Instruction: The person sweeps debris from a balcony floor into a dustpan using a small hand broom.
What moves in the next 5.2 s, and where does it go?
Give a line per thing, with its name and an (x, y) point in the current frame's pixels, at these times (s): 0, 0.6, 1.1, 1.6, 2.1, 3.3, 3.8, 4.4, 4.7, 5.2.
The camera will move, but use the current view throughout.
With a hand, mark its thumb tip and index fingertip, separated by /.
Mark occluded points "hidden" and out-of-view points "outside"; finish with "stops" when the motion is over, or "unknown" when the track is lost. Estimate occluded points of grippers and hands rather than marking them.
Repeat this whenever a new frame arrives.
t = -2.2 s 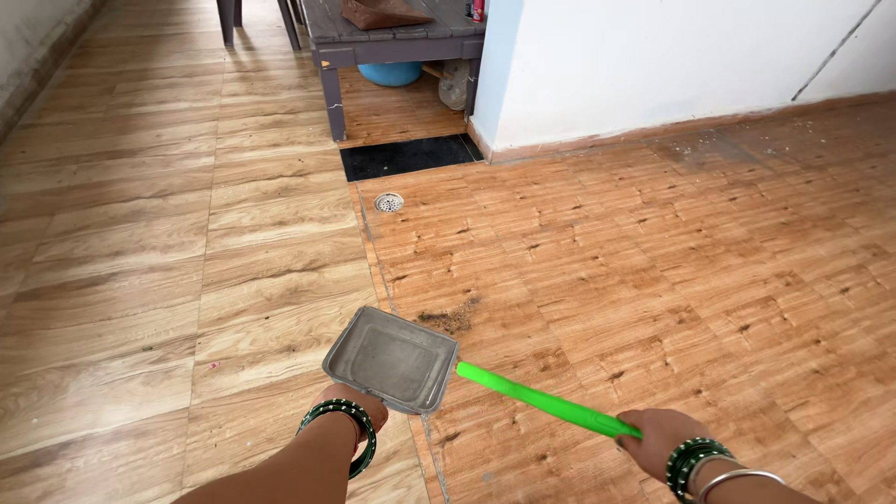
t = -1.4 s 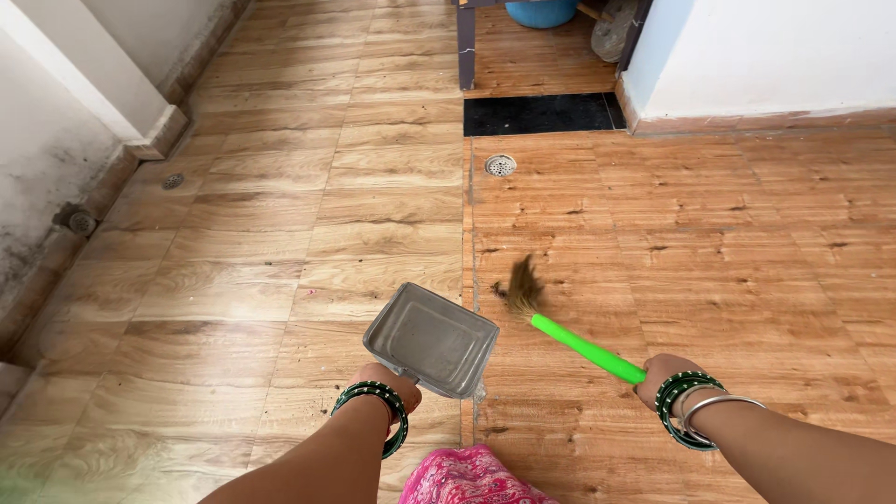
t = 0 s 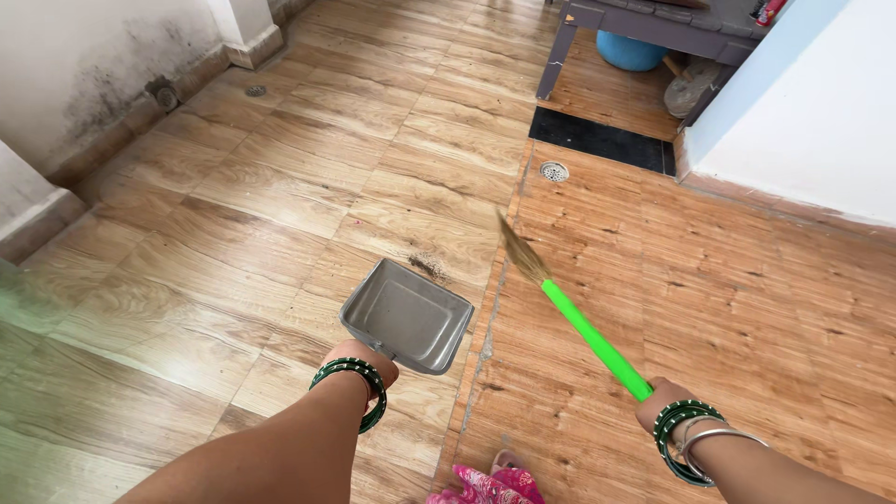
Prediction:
grey metal dustpan: (406, 316) (425, 331) (508, 270) (575, 238) (587, 197) (665, 119) (610, 104) (633, 61) (619, 67) (622, 73)
green-handled hand broom: (574, 318) (540, 345) (692, 330) (680, 252) (649, 239) (732, 146) (661, 130) (717, 109) (651, 92) (654, 66)
left hand: (379, 373)/(374, 381) (395, 381)/(387, 390) (492, 310)/(479, 315) (553, 274)/(544, 278) (562, 227)/(555, 232) (651, 148)/(644, 152) (611, 131)/(607, 135) (623, 86)/(621, 86) (626, 92)/(625, 95) (639, 97)/(637, 104)
right hand: (647, 397)/(647, 395) (607, 407)/(611, 408) (722, 356)/(727, 368) (734, 313)/(735, 312) (710, 267)/(703, 265) (785, 179)/(778, 180) (725, 139)/(714, 141) (741, 116)/(745, 119) (702, 94)/(692, 98) (677, 74)/(681, 76)

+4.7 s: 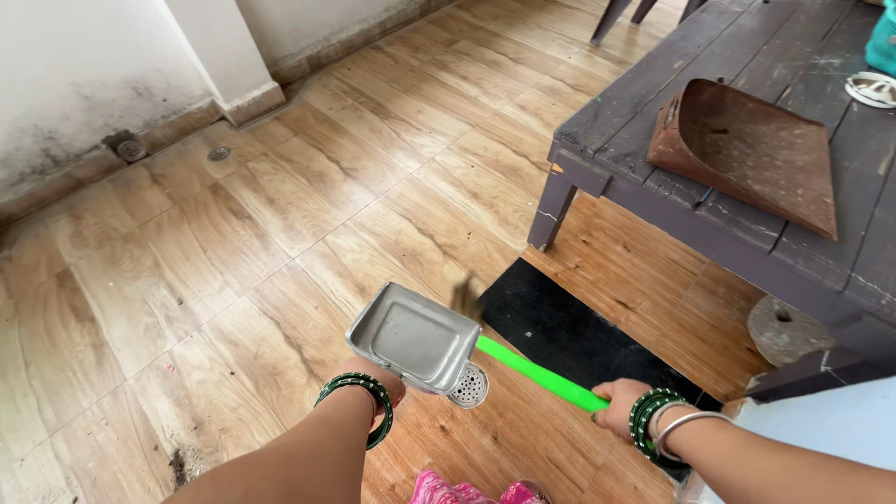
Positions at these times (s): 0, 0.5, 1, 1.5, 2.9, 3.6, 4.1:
grey metal dustpan: (413, 339) (392, 362) (414, 336) (491, 313) (541, 283) (512, 282) (488, 304)
green-handled hand broom: (521, 364) (600, 290) (589, 296) (710, 384) (737, 336) (615, 223) (596, 289)
left hand: (386, 399)/(380, 404) (379, 433)/(373, 442) (404, 406)/(398, 412) (466, 373)/(457, 375) (530, 332)/(518, 335) (522, 332)/(512, 336) (490, 348)/(479, 349)
right hand: (596, 418)/(590, 408) (631, 321)/(638, 327) (665, 352)/(660, 342) (740, 434)/(750, 445) (748, 372)/(748, 382) (665, 268)/(664, 265) (658, 330)/(657, 326)

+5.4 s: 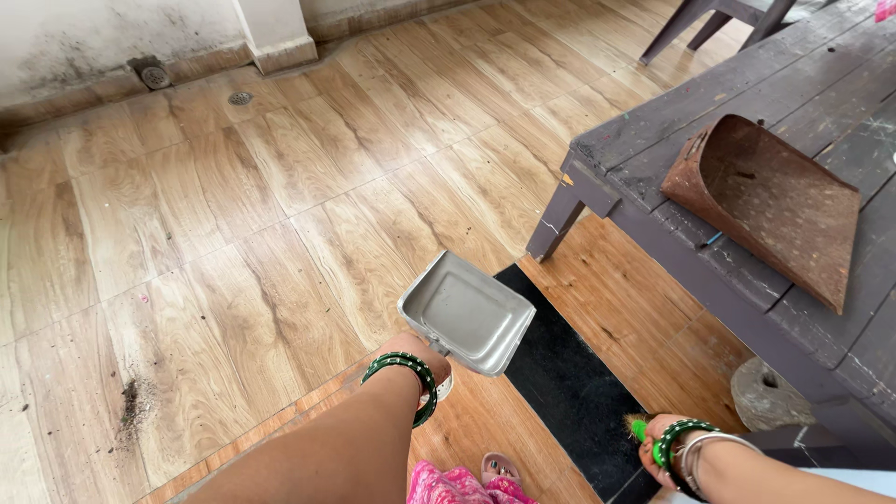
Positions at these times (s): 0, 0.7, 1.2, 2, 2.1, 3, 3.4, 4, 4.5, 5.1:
grey metal dustpan: (466, 314) (495, 291) (491, 286) (296, 396) (226, 439) outside outside outside outside outside
green-handled hand broom: (640, 430) (687, 385) (666, 315) (418, 285) (370, 295) (166, 420) (182, 371) outside outside outside
left hand: (436, 370)/(425, 369) (468, 350)/(457, 350) (481, 354)/(473, 357) (327, 465)/(314, 473) outside outside outside outside outside outside
right hand: (646, 425)/(652, 432) (698, 423)/(702, 424) (694, 350)/(695, 357) (483, 307)/(477, 299) (477, 317)/(456, 295) (271, 376)/(260, 361) (245, 332)/(253, 325) (74, 427)/(77, 419) (5, 349)/(18, 348) outside/(6, 369)

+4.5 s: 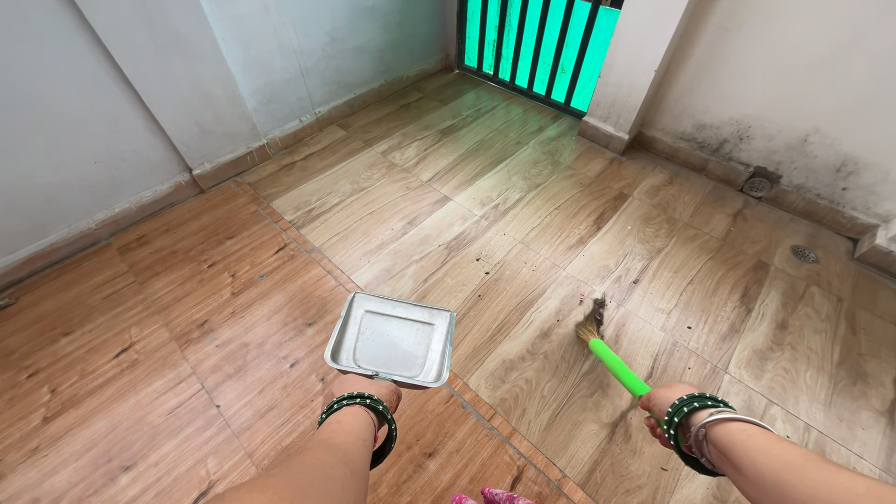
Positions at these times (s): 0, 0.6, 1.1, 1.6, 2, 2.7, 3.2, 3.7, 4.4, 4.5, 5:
grey metal dustpan: (392, 340) (429, 259) (437, 204) (429, 165) (417, 139) (434, 94) (463, 94) (490, 56) (541, 35) (543, 30) (503, 21)
green-handled hand broom: (612, 363) (552, 350) (549, 238) (565, 290) (518, 200) (580, 206) (497, 197) (612, 184) (644, 150) (652, 118) (542, 59)
left hand: (390, 400)/(380, 400) (413, 298)/(405, 296) (428, 236)/(415, 243) (411, 194)/(403, 200) (402, 165)/(396, 175) (413, 117)/(408, 124) (438, 110)/(433, 117) (468, 73)/(465, 80) (518, 48)/(515, 55) (522, 45)/(518, 53) (495, 33)/(490, 40)
right hand: (637, 403)/(640, 409) (593, 381)/(592, 381) (564, 282)/(565, 276) (590, 315)/(591, 321) (525, 237)/(536, 235) (568, 224)/(568, 229) (525, 217)/(531, 220) (597, 200)/(603, 211) (635, 158)/(634, 161) (625, 128)/(624, 131) (565, 68)/(565, 72)

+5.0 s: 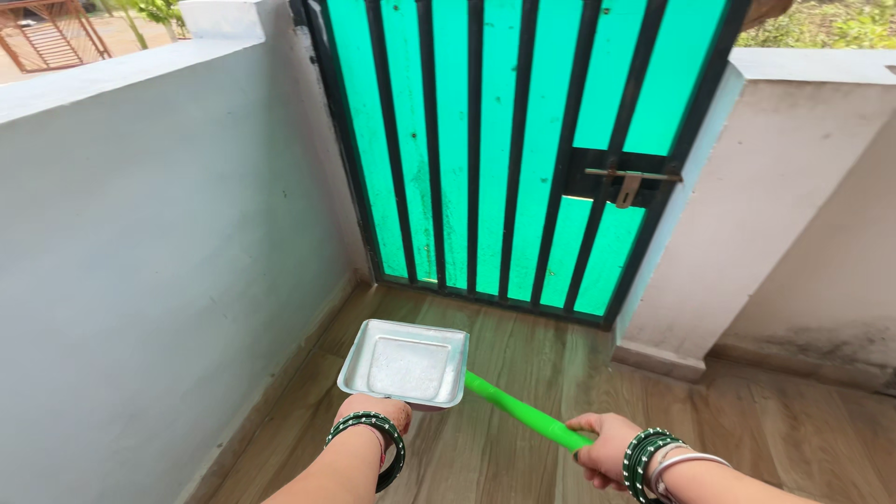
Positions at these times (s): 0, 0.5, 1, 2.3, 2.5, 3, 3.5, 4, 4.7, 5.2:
grey metal dustpan: (406, 364) (280, 327) (342, 259) (474, 259) (480, 263) (508, 289) (547, 295) (657, 361) (813, 402) outside
green-handled hand broom: (507, 403) (383, 387) (437, 242) (558, 311) (621, 336) (606, 390) (546, 402) outside outside outside
left hand: (403, 422)/(391, 419) (324, 365)/(312, 373) (344, 300)/(326, 303) (438, 283)/(441, 285) (441, 287)/(442, 288) (464, 312)/(465, 315) (514, 317)/(507, 319) (620, 378)/(609, 379) (762, 413)/(743, 408) (851, 430)/(832, 429)
right hand: (579, 454)/(565, 428) (468, 352)/(447, 351) (461, 254)/(461, 256) (596, 340)/(597, 343) (635, 362)/(633, 372) (634, 435)/(631, 446) (585, 485)/(599, 474) outside outside outside

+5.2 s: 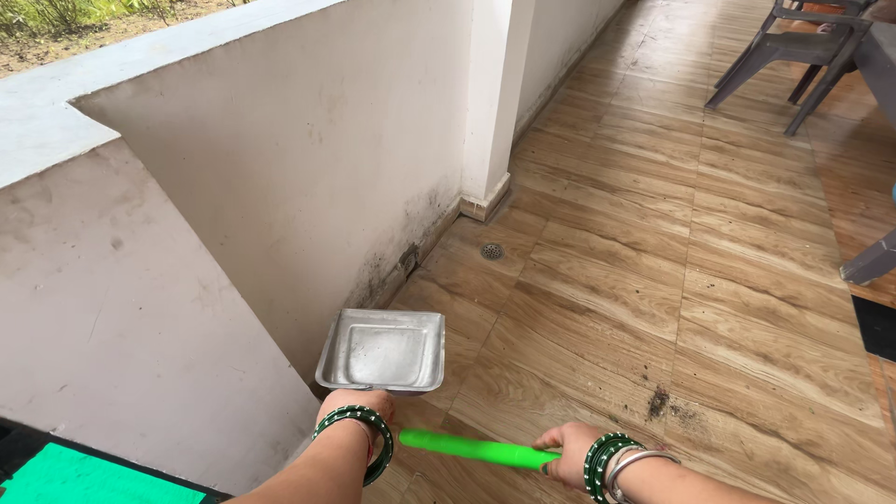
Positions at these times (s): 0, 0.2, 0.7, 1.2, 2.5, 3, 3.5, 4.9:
grey metal dustpan: (382, 351) (382, 326) (343, 277) (360, 254) (414, 175) (432, 196) (432, 219) (476, 320)
green-handled hand broom: (452, 445) (510, 399) (460, 324) (526, 304) (477, 209) (496, 254) (525, 256) (632, 330)
left hand: (381, 411)/(376, 421) (379, 382)/(375, 390) (344, 320)/(341, 329) (361, 295)/(358, 305) (403, 201)/(399, 205) (415, 225)/(411, 229) (427, 257)/(424, 260) (471, 373)/(470, 378)
right hand: (547, 470)/(538, 445) (579, 434)/(576, 418) (532, 361)/(523, 339) (568, 324)/(566, 319) (501, 225)/(505, 227) (534, 275)/(538, 276) (558, 290)/(560, 282) (661, 360)/(668, 357)

